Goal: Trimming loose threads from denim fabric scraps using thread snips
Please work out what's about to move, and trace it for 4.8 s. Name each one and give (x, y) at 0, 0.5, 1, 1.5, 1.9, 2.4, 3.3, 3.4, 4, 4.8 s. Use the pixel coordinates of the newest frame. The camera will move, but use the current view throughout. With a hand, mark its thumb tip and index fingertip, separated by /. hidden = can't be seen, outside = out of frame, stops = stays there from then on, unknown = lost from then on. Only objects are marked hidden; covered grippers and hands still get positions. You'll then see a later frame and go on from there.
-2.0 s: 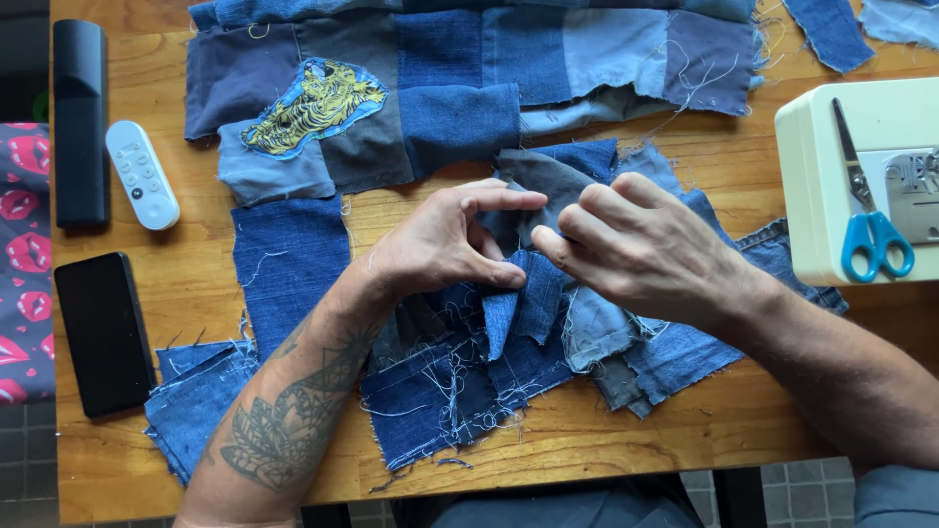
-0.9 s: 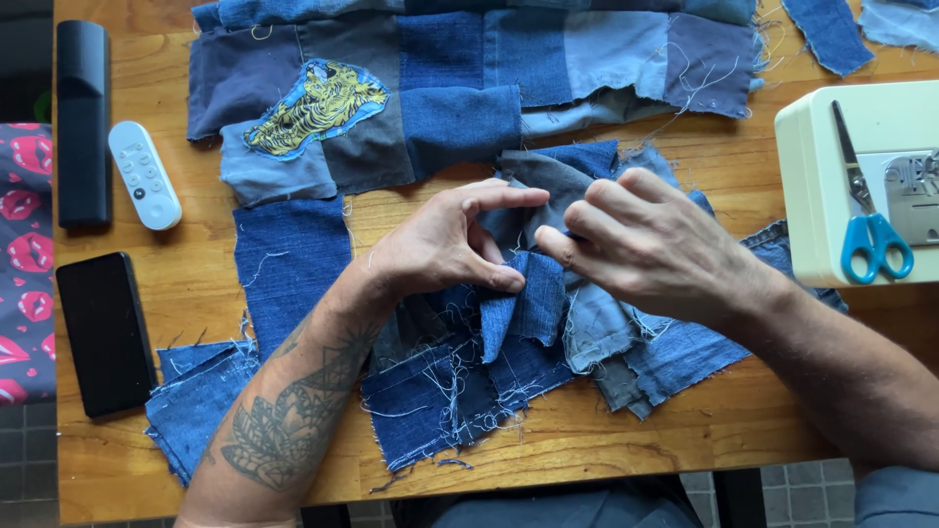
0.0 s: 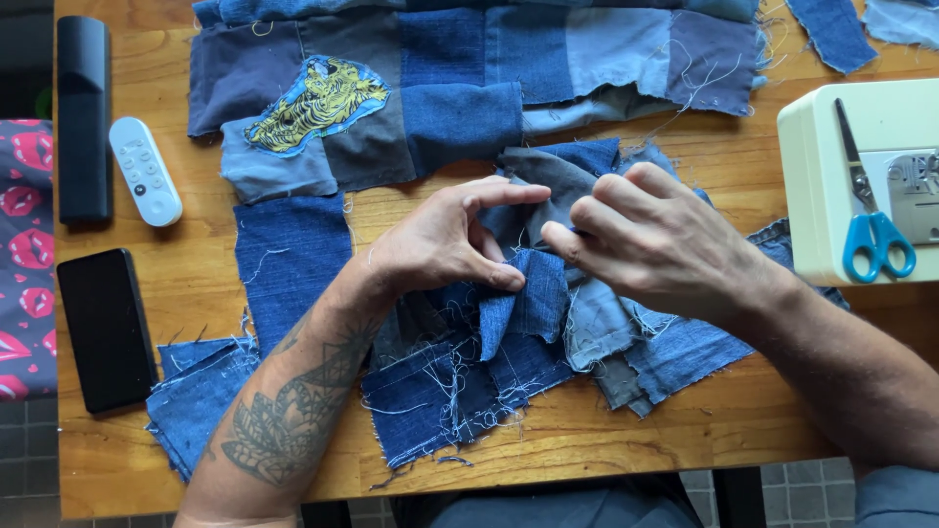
blue denim square: (524, 299) (525, 300) (524, 299) (524, 298) (523, 299) (532, 270) (528, 289) stops
grey fabric square: (541, 182) (543, 180) (543, 181) (544, 180) (544, 181) (565, 160) (532, 180) stops
blue-handled thread snips: hidden hidden hidden hidden hidden (604, 227) (577, 237) (574, 237) (586, 232) (589, 230)
left hand: (523, 289)/(550, 194) (523, 289)/(551, 194) (522, 290)/(551, 192) (522, 291)/(551, 191) (520, 292)/(551, 190) (524, 268)/(534, 152) (523, 278)/(547, 210) (523, 278)/(547, 211) (527, 284)/(548, 219) (525, 285)/(547, 220)
right hand: (569, 234)/(547, 230) (564, 236)/(546, 231) (567, 234)/(550, 229) (576, 232)/(552, 228) (570, 237)/(548, 230) (548, 262)/(583, 226) (575, 238)/(568, 204) (576, 247)/(560, 207) (566, 226)/(539, 216) (578, 216)/(542, 220)

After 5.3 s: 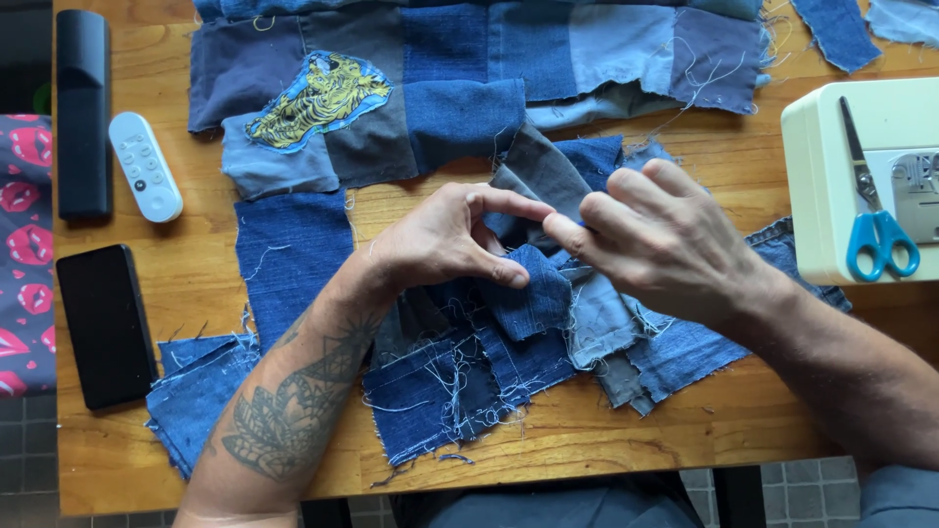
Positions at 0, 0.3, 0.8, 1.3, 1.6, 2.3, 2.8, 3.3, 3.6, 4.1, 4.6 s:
blue denim square: (530, 295) (528, 294) (527, 298) (527, 298) (526, 299) (525, 300) (525, 300) (525, 301) (530, 288) (574, 288) (564, 379)
grey fabric square: (534, 180) (533, 178) (535, 179) (534, 180) (534, 179) (535, 182) (536, 178) (540, 186) (553, 177) (561, 289) (561, 289)
blue-handled thread snips: (590, 230) (589, 228) (587, 229) (585, 230) (585, 230) (586, 230) (591, 228) (601, 229) (627, 211) (652, 237) hidden
left hand: (526, 286)/(551, 216) (524, 287)/(551, 215) (525, 291)/(555, 215) (525, 292)/(558, 214) (525, 293)/(558, 213) (523, 298)/(561, 204) (521, 297)/(561, 198) (522, 298)/(558, 177) (525, 268)/(538, 137) (536, 302)/(532, 249) (511, 357)/(516, 349)
right hand: (581, 218)/(546, 215) (578, 218)/(545, 216) (567, 223)/(550, 222) (578, 219)/(556, 222) (576, 221)/(553, 225) (577, 225)/(554, 224) (586, 220)/(560, 223) (594, 220)/(561, 221) (567, 233)/(592, 183) (620, 249)/(620, 276) (624, 332)/(614, 324)

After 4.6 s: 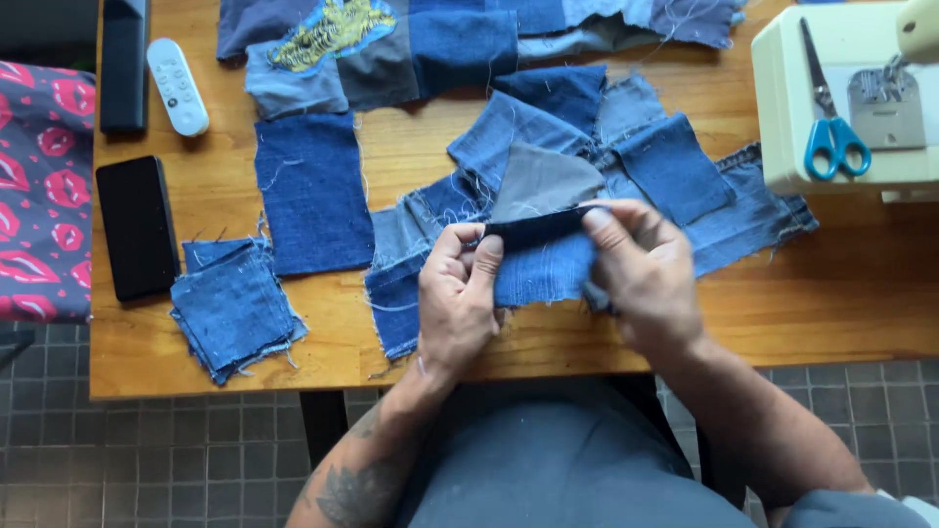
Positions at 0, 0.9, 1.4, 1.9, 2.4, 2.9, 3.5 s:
blue denim square: (540, 257) (519, 315) (442, 324) (236, 299) stops
grey fabric square: (543, 183) (543, 183) (543, 183) (543, 183) (546, 198) (560, 259) (336, 319)
left hand: (493, 239)/(499, 238) (491, 291)/(508, 287) (405, 290)/(408, 278) (166, 286)/(156, 249) (438, 255)/(408, 203) (547, 232)/(528, 217) (321, 295)/(302, 263)
right hand: (593, 214)/(586, 210) (594, 231)/(598, 240) (570, 263)/(598, 284) (590, 245)/(607, 275) (575, 209)/(598, 197) (598, 228)/(601, 222) (573, 263)/(566, 264)

